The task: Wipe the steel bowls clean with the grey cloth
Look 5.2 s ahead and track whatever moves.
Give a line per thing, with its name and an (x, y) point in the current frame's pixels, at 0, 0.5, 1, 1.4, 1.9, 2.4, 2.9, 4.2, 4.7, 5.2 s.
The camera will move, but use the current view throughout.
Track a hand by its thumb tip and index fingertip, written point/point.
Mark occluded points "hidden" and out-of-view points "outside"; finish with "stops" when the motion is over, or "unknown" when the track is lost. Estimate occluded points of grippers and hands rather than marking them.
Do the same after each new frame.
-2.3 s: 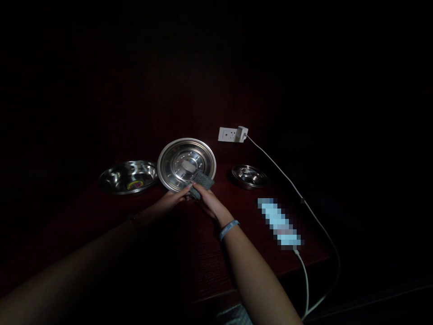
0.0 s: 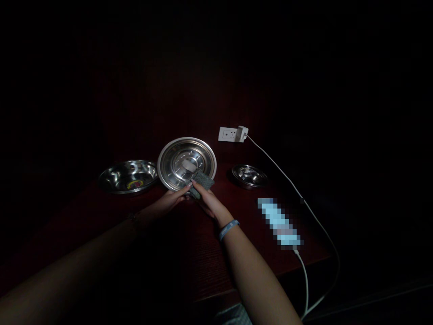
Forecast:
round steel bowl: (187, 165) (187, 165) (186, 165) (186, 165) (187, 166) (188, 166) (188, 167) (195, 171) stops
grey cloth: (202, 183) (202, 183) (202, 183) (202, 183) (202, 183) (202, 183) (203, 184) (212, 180) stops
left hand: (191, 185)/(194, 182) (190, 185)/(194, 182) (191, 185)/(195, 182) (191, 186)/(194, 182) (193, 186)/(195, 182) (192, 186)/(195, 183) (192, 185)/(195, 182) (195, 195)/(190, 202) (194, 194)/(191, 198) (193, 191)/(193, 189)
right hand: (191, 180)/(187, 179) (192, 181)/(188, 180) (192, 181)/(189, 181) (192, 182)/(189, 181) (192, 183)/(190, 183) (192, 182)/(189, 182) (193, 180)/(189, 181) (205, 178)/(205, 175) (206, 178)/(205, 176) unknown

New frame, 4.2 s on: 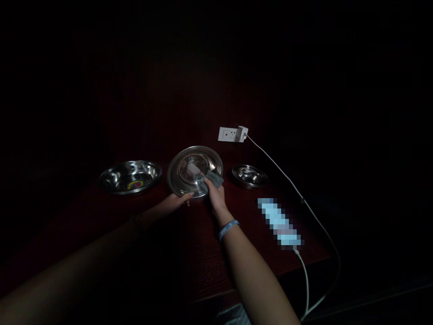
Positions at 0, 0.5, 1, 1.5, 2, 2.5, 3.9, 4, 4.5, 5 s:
left hand: (195, 195)/(190, 202) (194, 195)/(192, 199) (193, 191)/(193, 190) (192, 191)/(192, 188) (186, 191)/(182, 195) (189, 187)/(188, 189) (186, 189)/(181, 195) (186, 188)/(182, 194) (188, 186)/(186, 188) (186, 186)/(186, 184)

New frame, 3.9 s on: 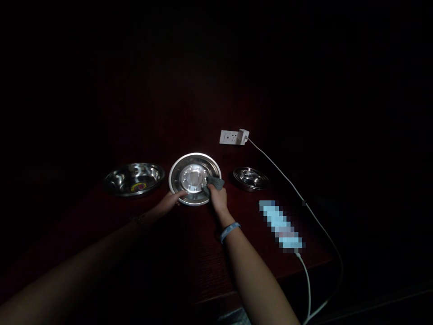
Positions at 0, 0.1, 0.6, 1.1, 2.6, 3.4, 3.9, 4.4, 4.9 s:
round steel bowl: (195, 179) (195, 180) (195, 179) (194, 179) (194, 176) (193, 176) (190, 174) stops
grey cloth: (213, 184) (214, 185) (214, 185) (214, 184) (212, 184) (210, 184) (205, 185) stops
left hand: (187, 192)/(183, 198) (188, 191)/(184, 197) (190, 189)/(188, 191) (188, 189)/(187, 186) (189, 185)/(189, 182) (192, 187)/(189, 180) stops
right hand: (208, 184)/(206, 185) (209, 184)/(206, 186) (209, 184)/(207, 186) (209, 184)/(207, 185) (208, 181)/(205, 182) (203, 181)/(203, 179) (194, 183)/(194, 178) stops

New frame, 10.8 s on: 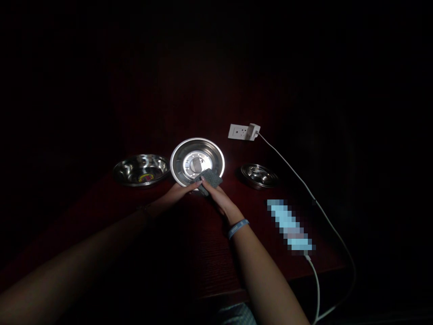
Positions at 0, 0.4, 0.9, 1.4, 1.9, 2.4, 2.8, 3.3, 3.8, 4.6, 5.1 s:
round steel bowl: (198, 164) (199, 164) (198, 164) (198, 165) (201, 165) (205, 169) (204, 171) (205, 170) (202, 169) (204, 171) hidden
grey cloth: (210, 181) (212, 180) (210, 180) (210, 180) (214, 181) (223, 178) (222, 180) (221, 180) (219, 180) (224, 178) (237, 175)
right hand: (202, 178)/(197, 174) (202, 177)/(198, 174) (200, 180)/(197, 176) (202, 177)/(198, 174) (207, 178)/(207, 174) (218, 175)/(218, 173) (217, 176)/(216, 176) (216, 178)/(215, 176) (214, 178)/(212, 177) (220, 176)/(222, 173) (233, 171)/(241, 170)

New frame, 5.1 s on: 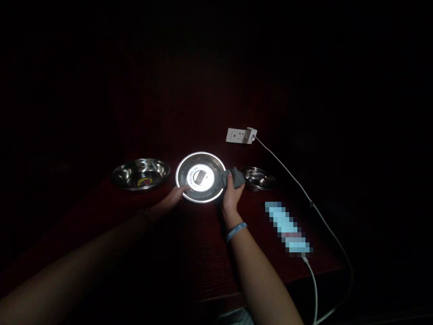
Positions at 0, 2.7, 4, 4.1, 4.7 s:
grey cloth: (234, 177) (199, 192) (198, 192) (198, 190) (201, 187)
right hand: (230, 173)/(238, 172) (200, 190)/(197, 189) (198, 190)/(197, 180) (196, 191)/(197, 178) (196, 190)/(202, 173)

